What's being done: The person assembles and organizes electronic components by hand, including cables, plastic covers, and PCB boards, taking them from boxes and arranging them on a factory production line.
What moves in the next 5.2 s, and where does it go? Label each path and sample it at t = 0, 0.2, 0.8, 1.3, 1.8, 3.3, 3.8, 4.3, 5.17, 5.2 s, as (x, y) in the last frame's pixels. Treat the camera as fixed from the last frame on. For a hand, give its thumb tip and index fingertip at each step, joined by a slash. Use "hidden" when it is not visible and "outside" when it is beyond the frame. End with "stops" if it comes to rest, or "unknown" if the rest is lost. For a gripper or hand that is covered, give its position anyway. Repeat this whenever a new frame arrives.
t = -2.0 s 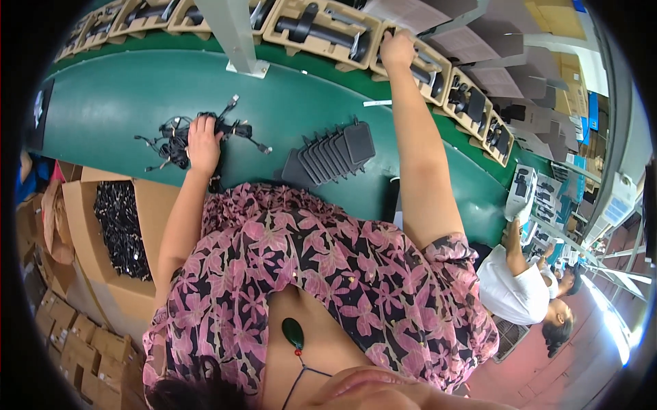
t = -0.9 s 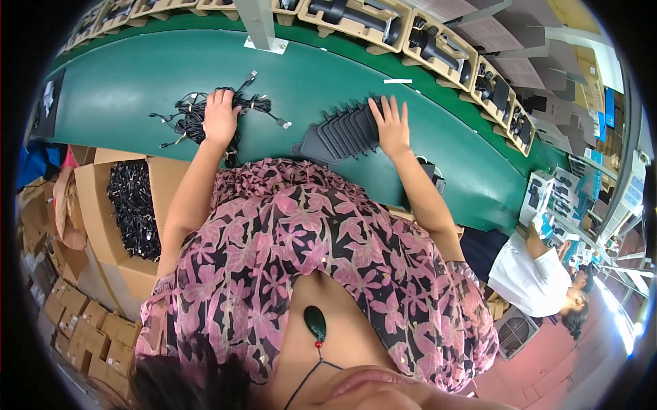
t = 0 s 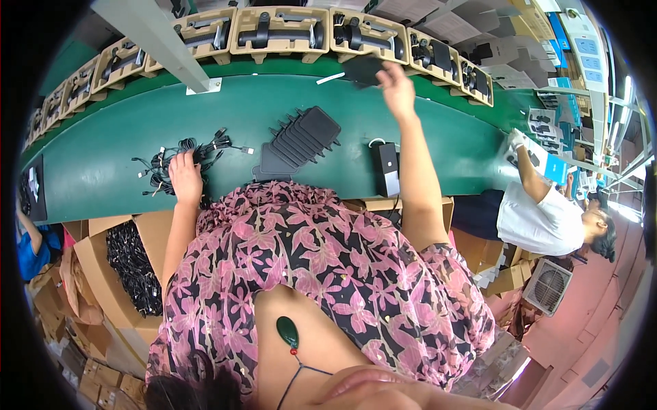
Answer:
black square plastic cover: (363, 71) (401, 42) (380, 29) (376, 38) stops
black square plastic cover: (320, 126) (320, 126) (320, 126) (298, 136) (306, 131) (328, 24) (306, 32) stops
bundled black USB cable: (219, 142) (219, 142) (219, 142) (211, 160) (163, 151) (213, 145) (210, 144) (235, 128) (257, 119) (257, 119)
bundled black USB cable: hidden hidden hidden hidden hidden hidden (228, 167) (237, 155) (254, 146) (254, 146)
left hand: (196, 165)/(192, 150) (190, 170)/(186, 157) (176, 183)/(170, 172) (225, 167)/(217, 156) (181, 137)/(172, 141) (213, 156)/(207, 152) (216, 148)/(216, 147) (230, 146)/(228, 133) (249, 154)/(239, 135) (250, 153)/(243, 135)
right hand: (380, 76)/(382, 66) (420, 42)/(419, 32) (370, 49)/(366, 34) (312, 144)/(330, 119) (320, 126)/(341, 111) (337, 31)/(343, 32) (281, 64)/(287, 56) (241, 137)/(247, 132) (272, 101)/(257, 103) (271, 101)/(256, 104)

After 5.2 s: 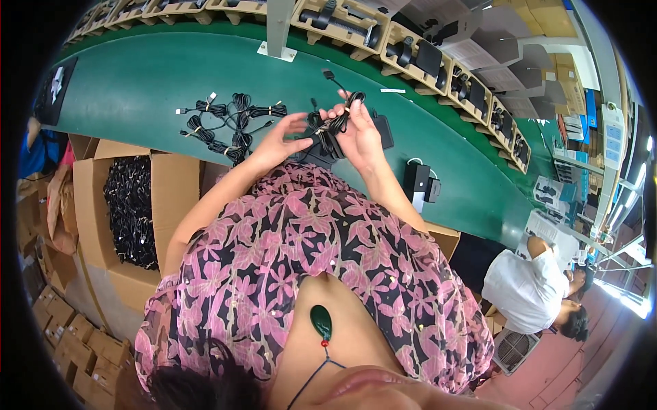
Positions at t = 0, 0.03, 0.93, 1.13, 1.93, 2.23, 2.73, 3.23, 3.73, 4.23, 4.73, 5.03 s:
black square plastic cover: (382, 132) (382, 132) (382, 132) (382, 132) (382, 132) (382, 132) (382, 132) (382, 132) (377, 136) (386, 110) (421, 51) (408, 41)
bundled black USB cable: (346, 112) (346, 112) (367, 109) (361, 104) (410, 73) (433, 56) (420, 51) hidden hidden hidden hidden hidden
bundled black USB cable: (321, 134) (321, 134) (271, 128) (260, 127) hidden hidden hidden hidden hidden hidden (281, 127) (278, 130)
left hand: (307, 139)/(304, 116) (310, 139)/(308, 118) (295, 128)/(276, 98) (333, 146)/(335, 130) (251, 152)/(266, 134) (256, 164)/(266, 136) (252, 172)/(264, 142) (251, 170)/(265, 140) (241, 150)/(262, 131) (239, 127)/(243, 120) (272, 136)/(269, 125) (267, 140)/(268, 127)
right hand: (359, 100)/(341, 94) (358, 100)/(340, 95) (380, 98)/(365, 88) (381, 94)/(355, 84) (400, 78)/(407, 68) (430, 52)/(440, 54) (417, 51)/(425, 53) (419, 61)/(424, 55) (375, 151)/(361, 125) (391, 120)/(396, 112) (437, 49)/(432, 38) (410, 39)/(411, 29)

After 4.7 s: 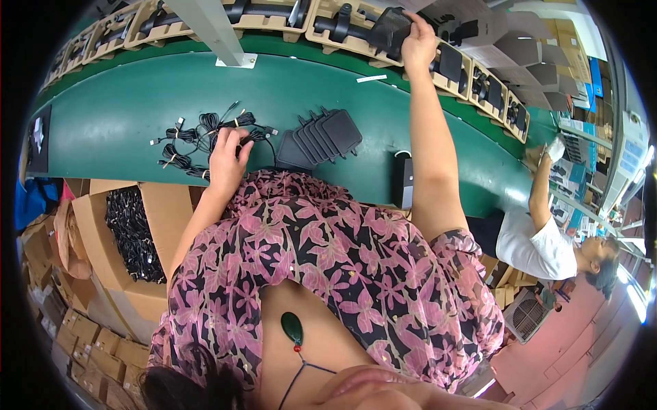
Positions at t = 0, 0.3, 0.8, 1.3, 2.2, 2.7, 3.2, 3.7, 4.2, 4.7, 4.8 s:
black square plastic cover: (390, 31) (377, 21) (444, 49) stops
bundled black USB cable: (254, 134) (252, 136) (277, 141) (295, 106) (326, 86) (395, 37) (392, 17) (356, 72) (301, 137) (346, 118) (361, 106)
left hand: (249, 142)/(244, 133) (245, 147)/(243, 134) (272, 134)/(271, 120) (295, 134)/(268, 97) (264, 124)/(259, 106) (250, 143)/(251, 113) (253, 145)/(252, 117) (312, 118)/(328, 120) (300, 138)/(306, 128) (259, 119)/(263, 109) (264, 118)/(268, 108)
right hand: (415, 24)/(407, 12) (385, 16)/(385, 5) (272, 140)/(267, 129) (311, 99)/(300, 100) (327, 91)/(329, 75) (398, 27)/(393, 28) (390, 20)/(405, 18) (377, 60)/(365, 70) (308, 144)/(312, 131) (347, 123)/(355, 106) (360, 111)/(371, 95)

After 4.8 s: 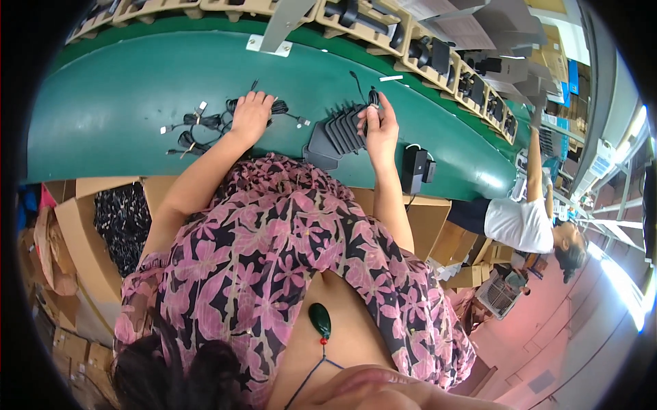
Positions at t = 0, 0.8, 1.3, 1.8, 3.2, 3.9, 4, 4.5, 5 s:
black square plastic cover: (354, 126) (354, 126) (354, 126) (354, 126) (354, 126) (353, 139) (349, 138) (358, 152) (392, 184)
bundled black USB cable: (372, 106) (418, 55) (424, 44) (433, 40) hidden hidden hidden hidden hidden
left hand: (265, 110)/(269, 100) (249, 126)/(249, 111) (240, 118)/(239, 104) (232, 116)/(232, 104) (362, 257)/(358, 248) (348, 242)/(350, 240) (341, 233)/(342, 230) (339, 229)/(338, 212) (314, 182)/(311, 154)
right hand: (368, 109)/(376, 95) (410, 69)/(416, 54) (426, 32)/(426, 38) (421, 43)/(424, 41) (332, 148)/(331, 140) (335, 144)/(359, 126) (331, 144)/(357, 124) (345, 141)/(357, 140) (354, 147)/(357, 145)

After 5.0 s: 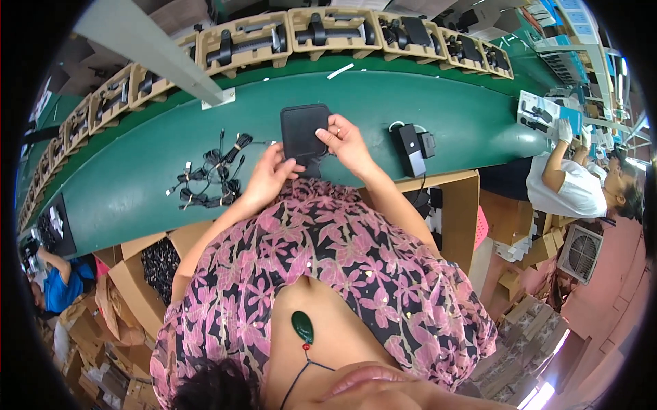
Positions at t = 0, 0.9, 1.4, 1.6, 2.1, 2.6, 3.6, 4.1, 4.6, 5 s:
black square plastic cover: (305, 130) (374, 19) (413, 28) stops
bundled black USB cable: (238, 147) (238, 147) (243, 146) (256, 139) (295, 134) (279, 148) (282, 174) (378, 25) (381, 8) (375, 19)
left hand: (296, 162)/(292, 144) (294, 184)/(293, 173) (240, 160)/(233, 150) (251, 149)/(244, 141) (285, 142)/(286, 144) (284, 152)/(276, 143) (289, 153)/(300, 163) (225, 175)/(219, 165) (224, 182)/(220, 172) (226, 181)/(220, 171)
right hand: (319, 128)/(322, 126) (377, 29)/(393, 15) (339, 133)/(345, 122) (331, 143)/(335, 128) (323, 134)/(317, 109) (326, 130)/(307, 134) (302, 173)/(284, 149) (377, 30)/(381, 26) (379, 11)/(387, 9) (370, 27)/(379, 24)

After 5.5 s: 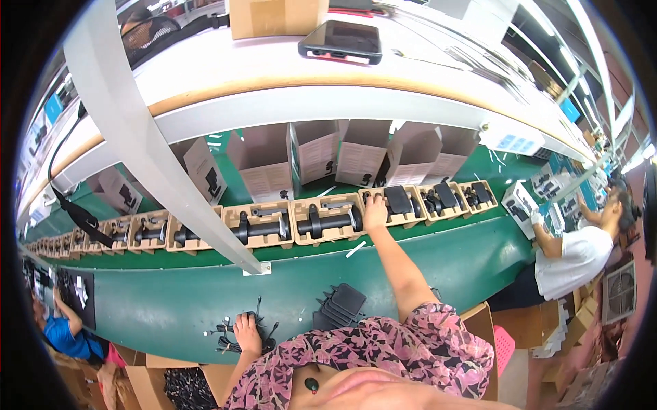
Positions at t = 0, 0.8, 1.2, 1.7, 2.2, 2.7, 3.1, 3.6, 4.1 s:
black square plastic cover: (349, 299) (340, 292) (353, 284) (360, 270) (321, 286) (319, 280) (308, 278) (303, 279) (328, 243)
bundled black USB cable: (249, 319) (263, 317) (263, 320) (279, 290) (289, 299) (300, 309) (301, 309) (304, 311) (304, 316)
left hand: (253, 326)/(250, 315) (263, 320)/(248, 310) (253, 324)/(248, 313) (275, 303)/(267, 289) (300, 306)/(303, 300) (297, 302)/(297, 308) (296, 302)/(298, 311) (299, 307)/(302, 313) (300, 325)/(303, 321)
right hand: (368, 206)/(370, 200) (333, 314)/(343, 287) (358, 291)/(358, 285) (354, 278)/(360, 270) (324, 277)/(324, 286) (313, 278)/(322, 287) (305, 285)/(310, 293) (300, 288)/(303, 289) (330, 252)/(339, 245)

